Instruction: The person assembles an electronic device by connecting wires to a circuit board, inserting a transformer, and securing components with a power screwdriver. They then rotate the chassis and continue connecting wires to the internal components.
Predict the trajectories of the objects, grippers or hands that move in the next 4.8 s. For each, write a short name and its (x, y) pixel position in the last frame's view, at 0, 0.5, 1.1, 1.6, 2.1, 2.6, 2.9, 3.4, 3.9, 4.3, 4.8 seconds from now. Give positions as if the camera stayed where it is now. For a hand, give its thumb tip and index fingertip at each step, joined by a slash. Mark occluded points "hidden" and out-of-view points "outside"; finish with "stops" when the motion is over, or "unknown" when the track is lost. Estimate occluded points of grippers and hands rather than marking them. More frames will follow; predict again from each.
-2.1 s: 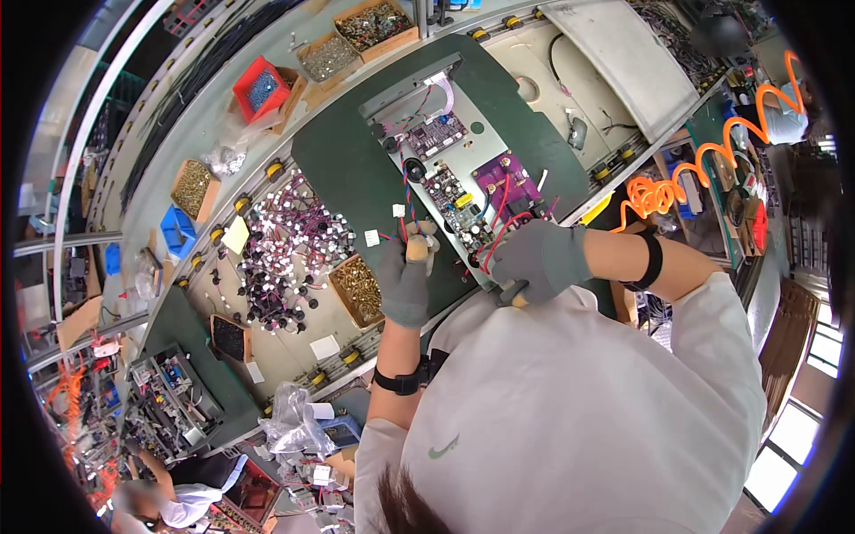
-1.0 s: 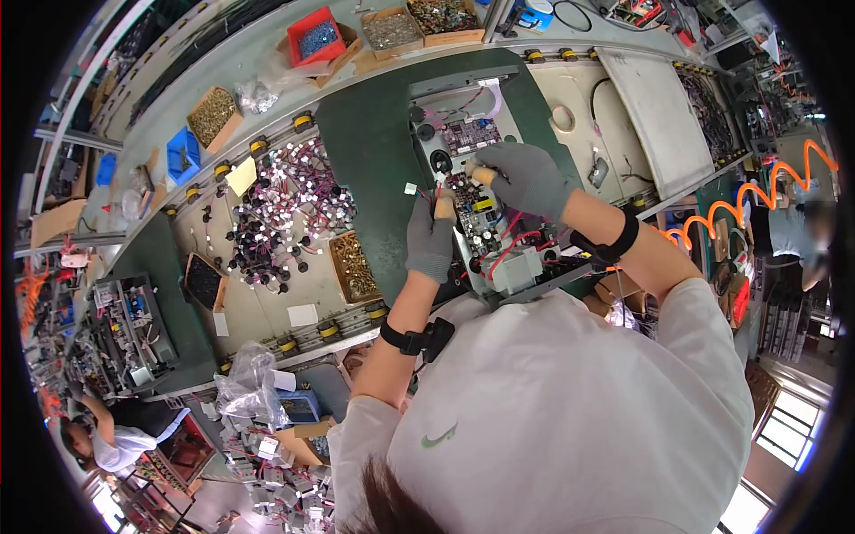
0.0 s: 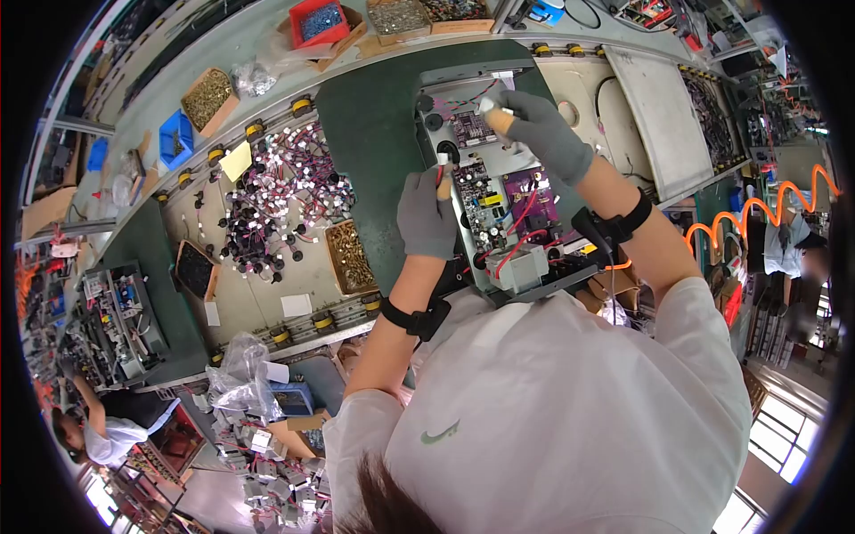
wire harness with white connectors: (452, 151) (476, 161) (451, 166) (452, 166) (455, 165) stops
left hand: (446, 186)/(438, 165) (470, 174)/(465, 164) (450, 183)/(443, 161) (455, 181)/(448, 158) stops
right hand: (493, 121)/(488, 116) (493, 148)/(490, 141) (485, 159)/(481, 155) (482, 158)/(479, 153) (476, 150)/(467, 140) (517, 161)/(515, 159) (507, 135)/(495, 129) (499, 132)/(488, 125) (510, 138)/(493, 130) stops

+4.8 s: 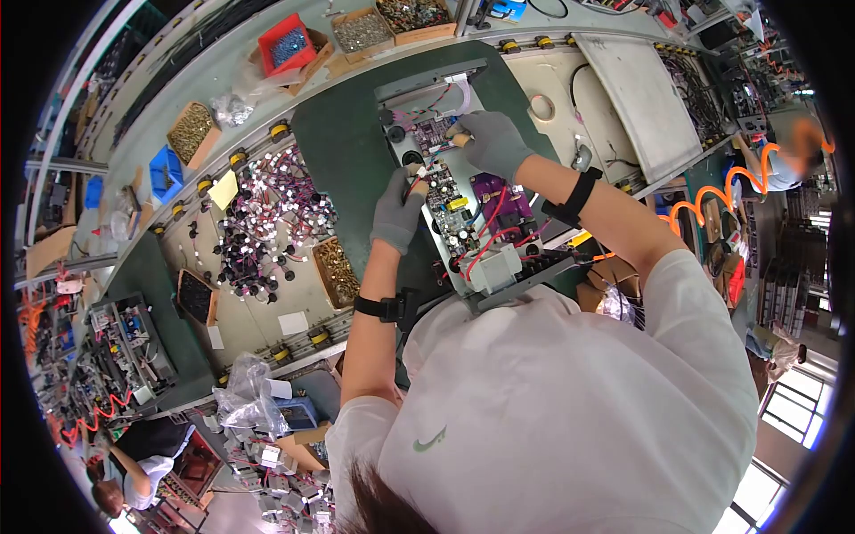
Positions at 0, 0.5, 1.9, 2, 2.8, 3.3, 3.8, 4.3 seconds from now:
wire harness with white connectors: (423, 168) (423, 169) (447, 187) (448, 187) (438, 210) (441, 175) (430, 178) (424, 178)
left hand: (423, 186)/(416, 167) (422, 187)/(417, 168) (471, 208)/(453, 187) (472, 208)/(452, 186) (450, 220)/(436, 208) (442, 195)/(433, 172) (442, 194)/(418, 176) (435, 195)/(422, 166)
right hand: (466, 142)/(457, 134) (477, 168)/(470, 150) (474, 227)/(440, 154) (476, 214)/(440, 154) (474, 216)/(466, 201) (457, 164)/(457, 154) (452, 156)/(450, 148) (454, 162)/(446, 157)

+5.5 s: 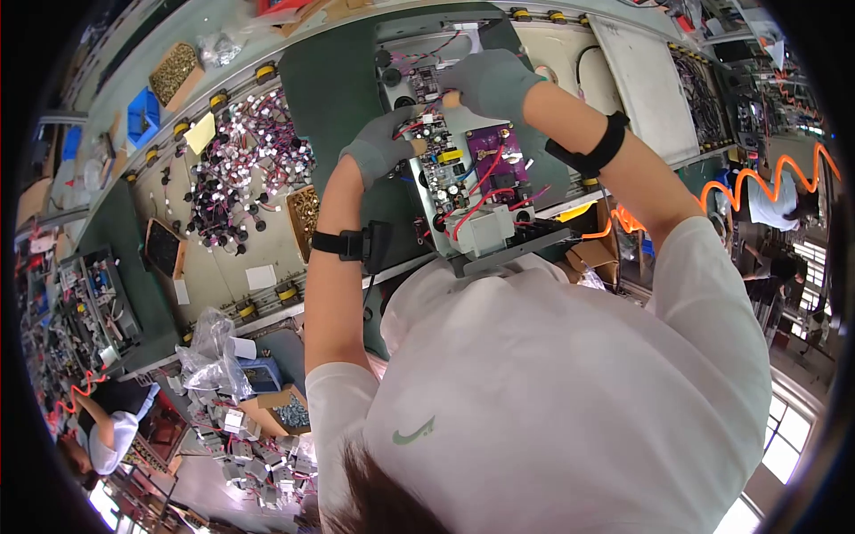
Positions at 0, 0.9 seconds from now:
right hand: (473, 93)/(459, 86) (534, 188)/(525, 180)

